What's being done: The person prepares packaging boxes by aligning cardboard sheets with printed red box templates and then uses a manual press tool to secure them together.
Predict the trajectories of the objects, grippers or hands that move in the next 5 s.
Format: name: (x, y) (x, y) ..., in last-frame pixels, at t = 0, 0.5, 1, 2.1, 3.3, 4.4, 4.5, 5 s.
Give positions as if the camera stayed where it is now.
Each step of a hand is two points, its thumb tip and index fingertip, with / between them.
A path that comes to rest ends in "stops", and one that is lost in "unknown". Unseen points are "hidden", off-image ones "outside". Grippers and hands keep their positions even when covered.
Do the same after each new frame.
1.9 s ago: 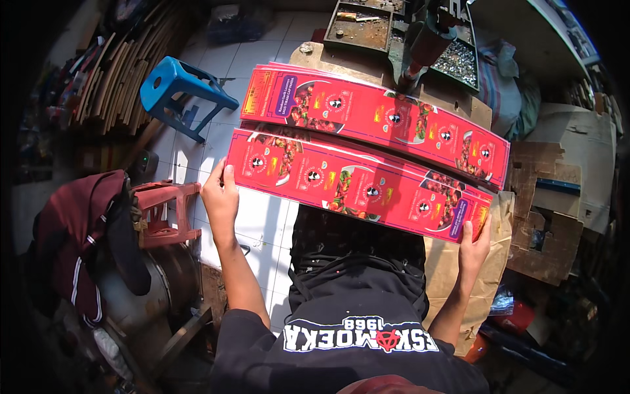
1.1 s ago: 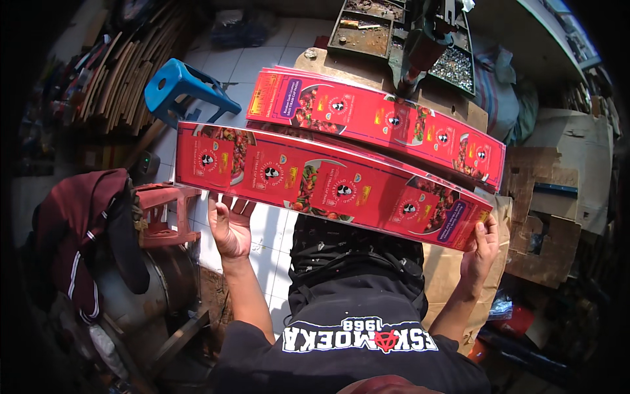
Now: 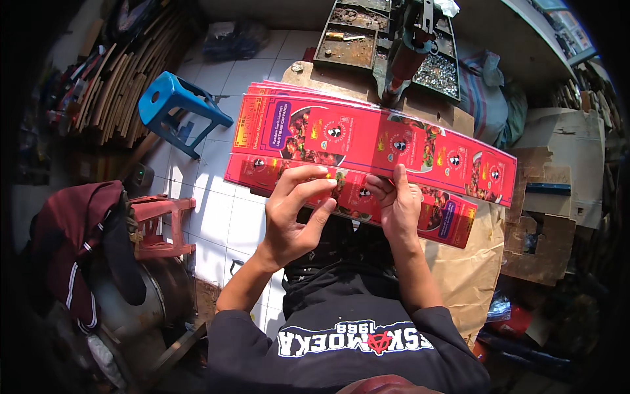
red printed box sheet: (389, 143) (249, 128) stops
red printed box sheet: (354, 195) (353, 192) (355, 201) (332, 227) (394, 130) (387, 133) stops
thin bundle of red printed box sheets: hidden hidden hidden (365, 189) (359, 207) (360, 207) (361, 205) (362, 201)
left hand: (329, 202)/(330, 184) (233, 176)/(223, 169) (227, 194)/(223, 183) (199, 212)/(196, 204) (240, 187)/(238, 180) (251, 205)/(238, 190) (252, 207)/(237, 190) (251, 203)/(235, 183)
right hand: (405, 167)/(385, 167) (451, 218)/(474, 208) (476, 224)/(486, 217) (467, 235)/(476, 217) (433, 150)/(432, 145) (366, 237)/(360, 188) (368, 235)/(361, 186) (372, 234)/(365, 185)

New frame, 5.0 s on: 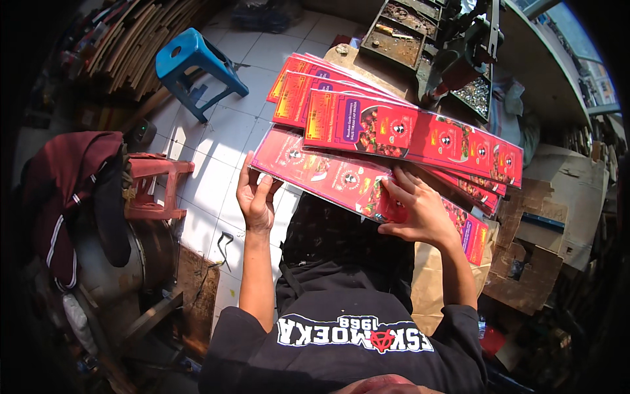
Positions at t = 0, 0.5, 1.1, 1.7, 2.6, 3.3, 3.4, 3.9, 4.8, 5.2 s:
thin bundle of red printed box sheets: (374, 195) (375, 190) (378, 181) (371, 188) (372, 184) (376, 173) (378, 171) (365, 194) (483, 126) (469, 181)
left hand: (267, 177)/(252, 152) (270, 172)/(257, 149) (272, 174)/(259, 151) (272, 175)/(259, 154) (268, 162)/(251, 145) (281, 162)/(254, 136) (278, 161)/(248, 141) (293, 176)/(272, 168) (313, 191)/(311, 159) (327, 215)/(319, 170)
right hand: (386, 230)/(388, 180) (385, 225)/(390, 175) (405, 203)/(394, 169) (378, 229)/(388, 184) (381, 223)/(385, 179) (393, 209)/(390, 171) (400, 200)/(391, 166) (370, 226)/(369, 193) (530, 142)/(529, 119) (520, 205)/(521, 192)

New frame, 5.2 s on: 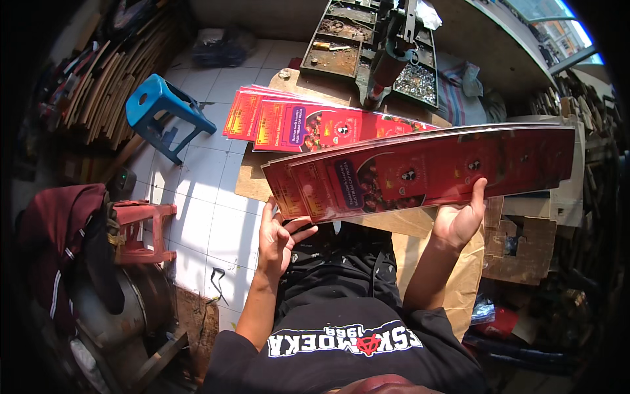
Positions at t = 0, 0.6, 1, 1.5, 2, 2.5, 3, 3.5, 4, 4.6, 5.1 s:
stack of red printed box sheets: (325, 101) (354, 136) (356, 141) (349, 155) (353, 161) (351, 173) (347, 179) (345, 186) (344, 178) (341, 173) (337, 172)
thin bundle of red printed box sheets: (433, 170) (358, 136) hidden hidden hidden hidden hidden hidden hidden hidden hidden
left hand: (286, 229)/(278, 191) (239, 126)/(222, 111) (241, 109)/(212, 102) (245, 124)/(240, 109) (224, 157)/(208, 126) (191, 153)/(207, 115) (202, 144)/(215, 119) (209, 143)/(217, 124) (332, 208)/(316, 180) outside (363, 351)/(375, 340)
right hand: (484, 178)/(483, 165) (378, 208)/(369, 197) (473, 146)/(484, 143) (460, 174)/(461, 158) (473, 213)/(485, 179) (498, 201)/(488, 172) (497, 196)/(485, 171) (485, 192)/(484, 175) (482, 186)/(477, 179) stops

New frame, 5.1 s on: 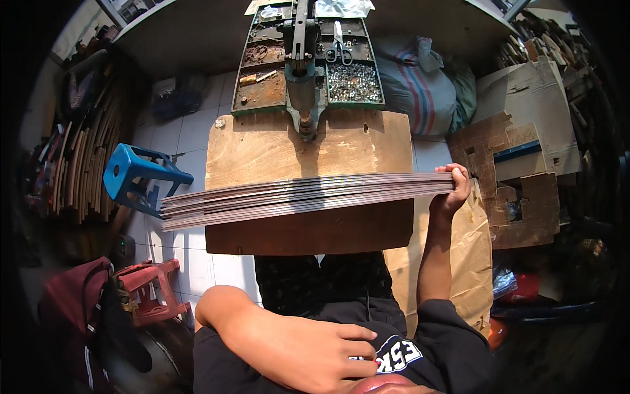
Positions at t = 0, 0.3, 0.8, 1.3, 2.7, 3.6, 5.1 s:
stack of red printed box sheets: (313, 194) (313, 188) (311, 192) (309, 196) (321, 192) (311, 196) (304, 217)
left hand: (328, 390)/(343, 377) outside (140, 290)/(120, 247) (150, 221)/(162, 183) (163, 210)/(175, 200) (166, 209)/(168, 186) (161, 187)/(185, 199)
right hand: (460, 172)/(453, 167) (459, 167)/(452, 164) (457, 168)/(449, 165) (471, 170)/(461, 148) (457, 180)/(451, 162) (469, 181)/(456, 164) (471, 163)/(451, 180)

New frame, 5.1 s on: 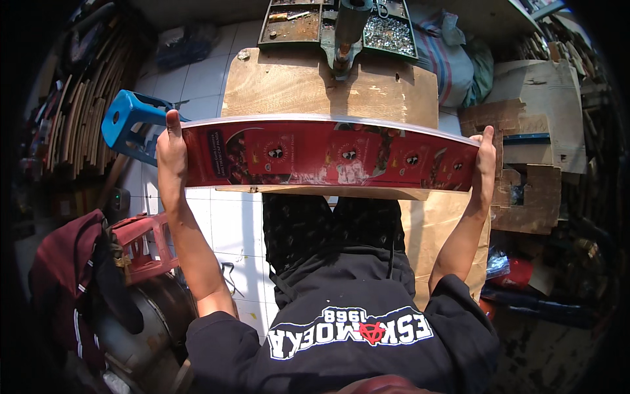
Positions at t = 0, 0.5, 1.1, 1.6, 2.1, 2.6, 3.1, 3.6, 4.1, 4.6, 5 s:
stack of red printed box sheets: (330, 154) (331, 167) (332, 167) (336, 169) (337, 175) stops
small metal eyelet: hidden hidden hidden hidden hidden hidden hidden (406, 37) (379, 43) (353, 58) (350, 58)
left hand: (169, 114)/(192, 133) (201, 112)/(206, 144) (198, 115)/(205, 142) (203, 114)/(206, 142) (200, 120)/(202, 148) stops
right hand: (493, 129)/(471, 143) (468, 138)/(455, 160) (463, 140)/(458, 149) (399, 54)/(407, 45) (391, 48)/(397, 42) (378, 47)/(382, 45) (383, 49)/(394, 39) (408, 45)/(409, 34) (380, 44)/(380, 37) (358, 60)/(353, 55) (359, 60)/(352, 57)

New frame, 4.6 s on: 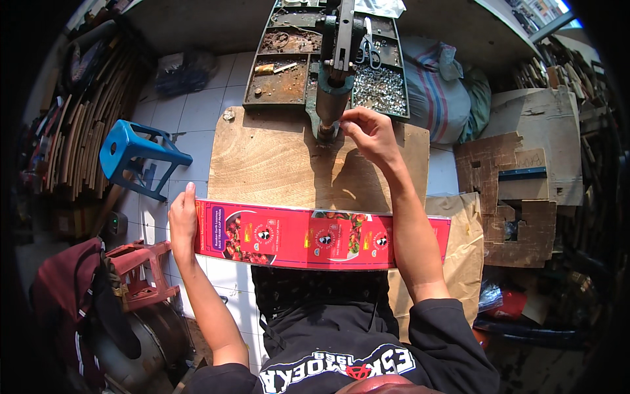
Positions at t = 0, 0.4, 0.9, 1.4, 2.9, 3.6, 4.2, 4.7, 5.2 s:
right hand: (344, 124)/(339, 119) (345, 126)/(338, 121) (338, 125)/(333, 122) (329, 125)/(331, 126) (327, 131)/(328, 123) (326, 131)/(333, 126) (328, 130)/(330, 124) (330, 131)/(332, 123) (393, 97)/(390, 88)

